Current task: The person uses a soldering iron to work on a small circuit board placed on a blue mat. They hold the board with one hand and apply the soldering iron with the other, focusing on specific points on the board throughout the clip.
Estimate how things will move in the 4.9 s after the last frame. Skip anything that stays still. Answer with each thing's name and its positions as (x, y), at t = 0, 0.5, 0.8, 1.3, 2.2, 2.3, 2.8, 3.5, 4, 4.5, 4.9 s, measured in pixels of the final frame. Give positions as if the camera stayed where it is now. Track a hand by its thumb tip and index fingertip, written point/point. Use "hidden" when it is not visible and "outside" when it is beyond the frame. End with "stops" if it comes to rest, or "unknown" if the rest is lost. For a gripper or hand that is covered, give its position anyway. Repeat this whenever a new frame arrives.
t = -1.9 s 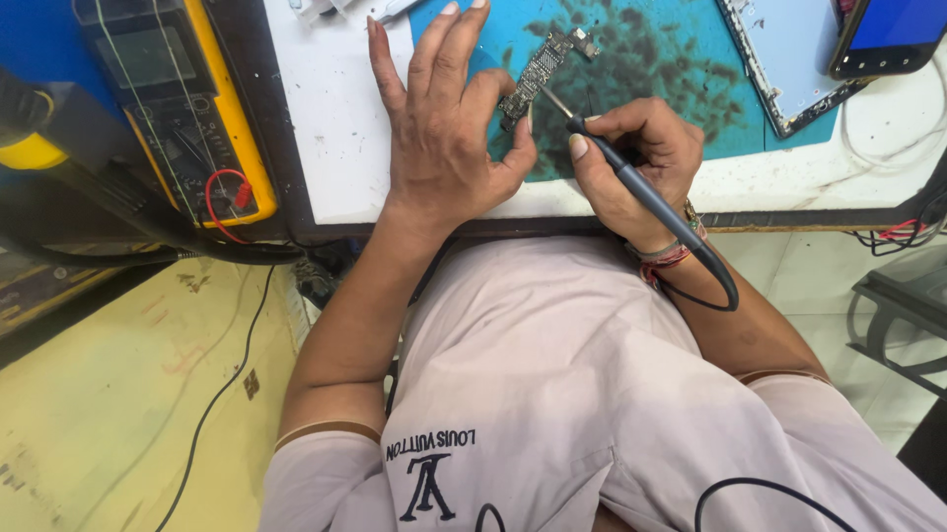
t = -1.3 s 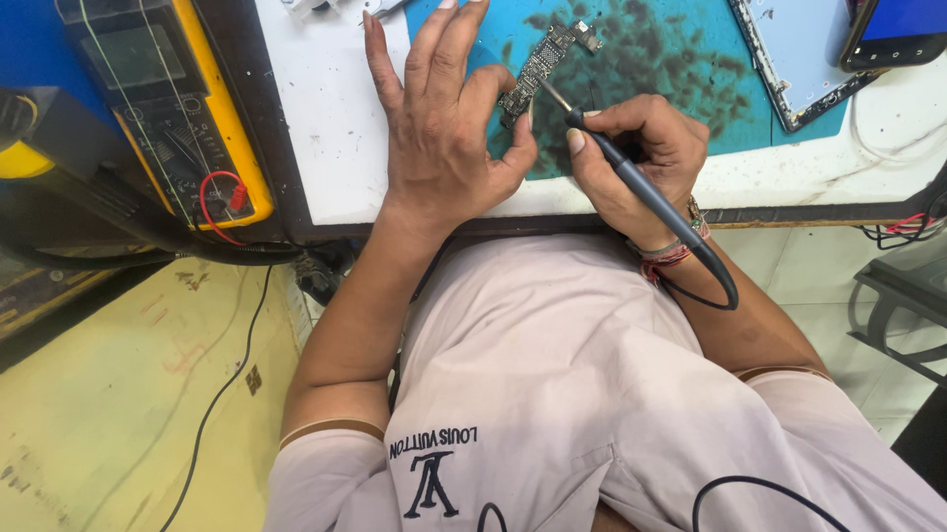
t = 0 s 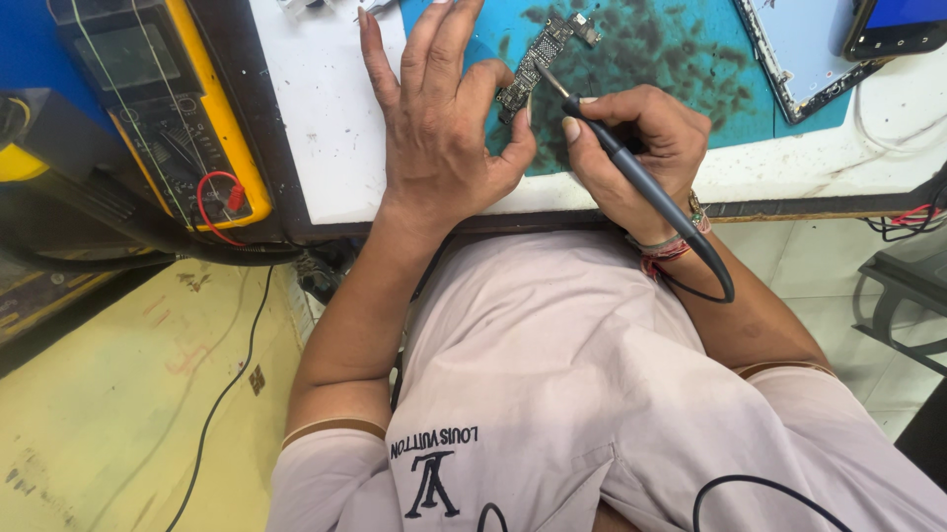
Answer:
soldering iron with dark gray handle: (630, 168) (628, 168) (627, 171) (628, 172) (634, 170) (634, 173) (636, 173) (668, 172) (715, 144) (768, 113) (606, 163)
left hand: (525, 109)/(502, 86) (525, 108)/(501, 87) (524, 111)/(501, 89) (526, 109)/(502, 87) (525, 110)/(502, 89) (517, 112)/(502, 89) (513, 113)/(501, 90) (514, 115)/(502, 86) (499, 115)/(511, 72) (512, 109)/(493, 102) (507, 104)/(502, 47)
right hand: (573, 120)/(590, 109) (573, 121)/(589, 110) (572, 121)/(588, 111) (572, 121)/(589, 110) (574, 122)/(593, 111) (576, 119)/(595, 111) (577, 123)/(597, 115) (631, 117)/(638, 85) unknown

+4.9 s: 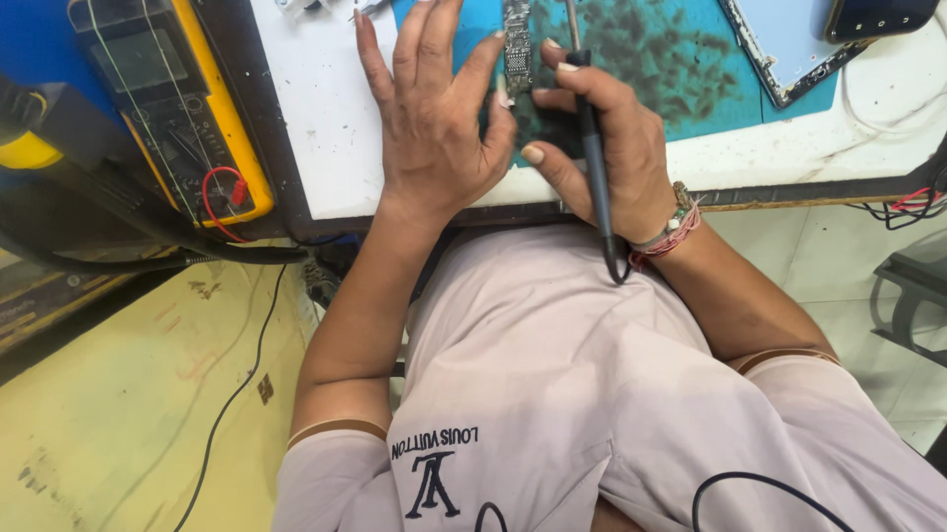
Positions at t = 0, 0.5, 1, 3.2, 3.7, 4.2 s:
soldering iron with dark gray handle: (593, 152) (653, 146) (660, 129) (723, 133) hidden hidden
small circuit board: (516, 44) (534, 47) (536, 41) (535, 47) stops
left hand: (497, 100)/(489, 43) (519, 106)/(505, 49) (512, 108)/(502, 66) stops
right hand: (526, 149)/(571, 75) (612, 104)/(616, 49) (599, 82)/(620, 77) (699, 56)/(699, 25) unknown

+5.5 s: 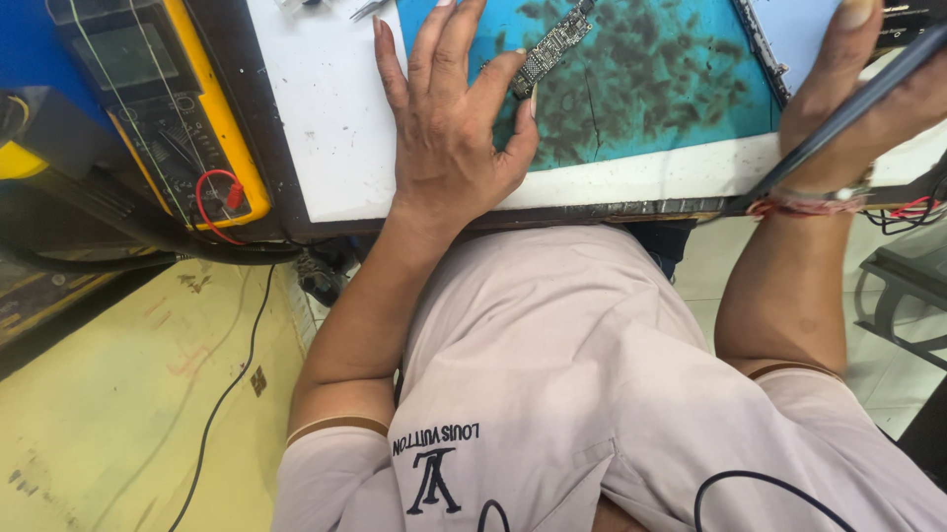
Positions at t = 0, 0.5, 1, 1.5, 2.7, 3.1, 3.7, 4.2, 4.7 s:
soldering iron with dark gray handle: (866, 100) (651, 153) (655, 162) (850, 135) (655, 155) (653, 163) (653, 163) (652, 164) (710, 189)
right hand: (852, 4)/outside (609, 112)/(628, 83) (597, 110)/(617, 98) (803, 78)/(905, 32) (597, 101)/(617, 93) (590, 105)/(610, 100) (590, 106)/(607, 102) (590, 107)/(607, 104) (679, 135)/(682, 97)

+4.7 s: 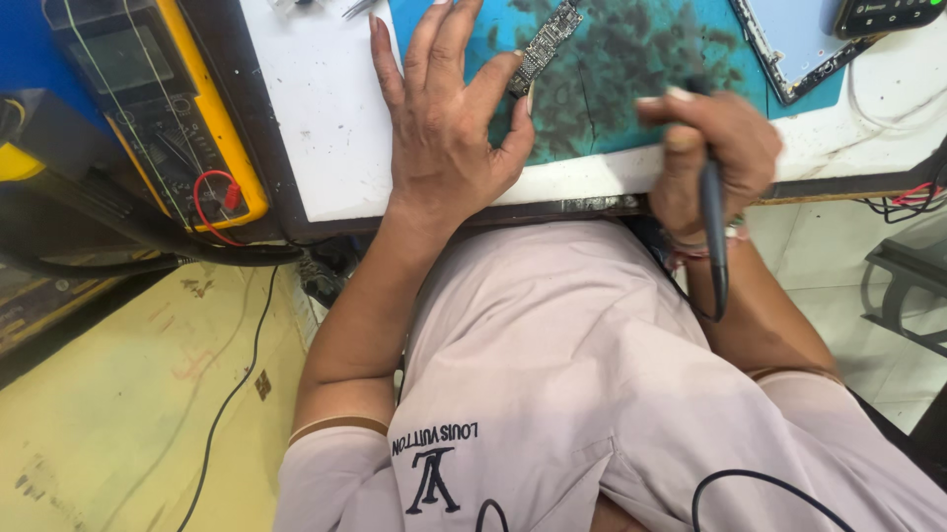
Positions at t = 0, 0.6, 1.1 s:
soldering iron with dark gray handle: (710, 185) (887, 121) (885, 124)
right hand: (678, 130)/(681, 91) (833, 75)/outside (842, 65)/(946, 29)

